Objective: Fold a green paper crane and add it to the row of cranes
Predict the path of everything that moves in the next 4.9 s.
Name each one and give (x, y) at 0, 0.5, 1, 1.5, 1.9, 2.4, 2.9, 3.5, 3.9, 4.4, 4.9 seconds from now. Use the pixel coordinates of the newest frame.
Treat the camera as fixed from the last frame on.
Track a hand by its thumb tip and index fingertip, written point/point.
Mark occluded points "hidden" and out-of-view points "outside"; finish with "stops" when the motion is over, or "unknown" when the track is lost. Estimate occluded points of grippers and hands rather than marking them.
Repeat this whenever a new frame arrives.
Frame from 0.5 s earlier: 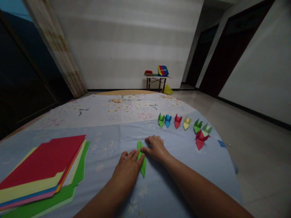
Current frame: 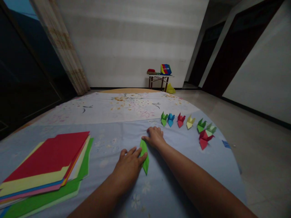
left hand: (141, 163)/(148, 157) (141, 162)/(148, 156) (140, 157)/(147, 154) (142, 159)/(147, 154) (141, 160)/(145, 149) (141, 159)/(146, 151) (141, 166)/(146, 152) (142, 156)/(145, 154) (143, 157)/(145, 154) (142, 153)/(143, 154) (141, 152)/(141, 141)
right hand: (143, 136)/(148, 132) (142, 138)/(147, 130) (145, 162)/(147, 140) (144, 165)/(145, 139) (143, 171)/(142, 141) (150, 168)/(143, 154) (147, 157)/(145, 155) (149, 157)/(146, 154) (148, 153)/(148, 154) stops

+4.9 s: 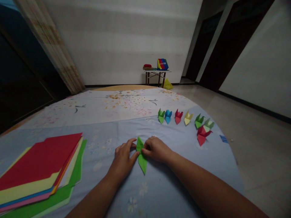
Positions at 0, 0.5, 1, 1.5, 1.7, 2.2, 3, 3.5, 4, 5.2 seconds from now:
left hand: (138, 152)/(138, 141) (138, 152)/(137, 139) (139, 153)/(137, 140) (139, 158)/(139, 151) (140, 158)/(141, 153) (139, 153)/(140, 154) (138, 150)/(137, 141) (139, 152)/(142, 148) stops
right hand: (143, 151)/(145, 152) (143, 150)/(146, 149) (143, 148)/(145, 148) (146, 157)/(143, 154) (146, 156)/(143, 153) (145, 151)/(146, 152) (143, 149)/(145, 148) (142, 147)/(142, 142) (141, 147)/(144, 145) (144, 152)/(144, 151)

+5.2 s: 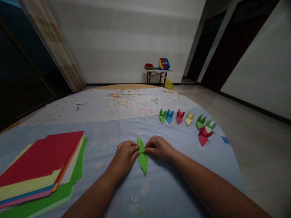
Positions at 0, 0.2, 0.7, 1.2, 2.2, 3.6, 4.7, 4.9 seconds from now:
left hand: (139, 153)/(142, 148) (139, 152)/(142, 149) (139, 152)/(142, 149) (138, 152)/(142, 148) (137, 150)/(139, 143) (146, 167)/(145, 153) (145, 162)/(146, 148) (140, 157)/(143, 154)
right hand: (145, 151)/(145, 150) (145, 150)/(146, 152) (145, 150)/(146, 151) (144, 151)/(142, 148) (143, 150)/(143, 148) (144, 148)/(142, 143) (142, 143)/(140, 139) (143, 143)/(141, 139)

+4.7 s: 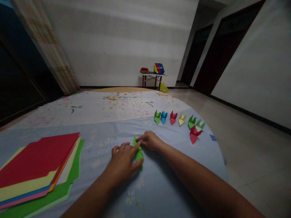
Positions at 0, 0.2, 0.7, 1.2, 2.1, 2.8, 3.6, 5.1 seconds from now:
green folded paper crane: (138, 153) (139, 153) (136, 151) (133, 143) (136, 155) (137, 157) (135, 148) (134, 145)
left hand: (140, 160)/(141, 147) (136, 155)/(138, 152) (134, 150)/(134, 151) (133, 139)/(132, 147) (134, 149)/(132, 145) (134, 152)/(137, 149) (135, 156)/(137, 157) (135, 151)/(133, 141)
right hand: (138, 143)/(136, 140) (139, 143)/(137, 140) (140, 143)/(142, 148) (139, 144)/(132, 143) (138, 155)/(135, 153) (140, 157)/(137, 156) (138, 155)/(138, 153) (137, 151)/(140, 152)

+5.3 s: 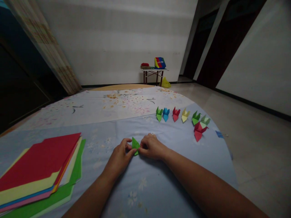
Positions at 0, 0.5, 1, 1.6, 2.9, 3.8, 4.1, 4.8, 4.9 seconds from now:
left hand: (136, 149)/(134, 141) (136, 151)/(134, 149) (137, 151)/(139, 147) (136, 152)/(138, 147) (135, 152)/(137, 147) (144, 164)/(144, 155) stops
right hand: (139, 150)/(142, 151) (139, 148)/(142, 149) (139, 148)/(142, 150) (139, 147)/(144, 148) (141, 152)/(143, 147) (135, 146)/(142, 144) (132, 143)/(140, 140) (134, 141)/(141, 139) (134, 138)/(140, 137)

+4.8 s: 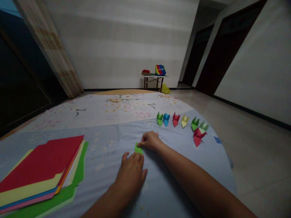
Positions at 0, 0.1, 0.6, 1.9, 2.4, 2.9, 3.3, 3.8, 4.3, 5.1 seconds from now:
green folded paper crane: (138, 149) (138, 149) (138, 148) (138, 143) (138, 141) (137, 141) (138, 140) (136, 139) stops
left hand: (146, 169)/(147, 159) (146, 169)/(147, 160) (141, 165)/(145, 160) (134, 148)/(135, 144) (137, 144)/(137, 140) (138, 144)/(138, 141) (138, 144)/(137, 142) (137, 144)/(135, 141) (136, 143)/(134, 141) (137, 146)/(126, 136)
right hand: (136, 145)/(142, 143) (136, 142)/(142, 141) (139, 147)/(144, 147) (140, 146)/(140, 147) (142, 144)/(140, 144) (140, 145)/(139, 141) (139, 145)/(139, 141) (138, 144)/(138, 142) (139, 144)/(137, 140) (138, 143)/(139, 143)

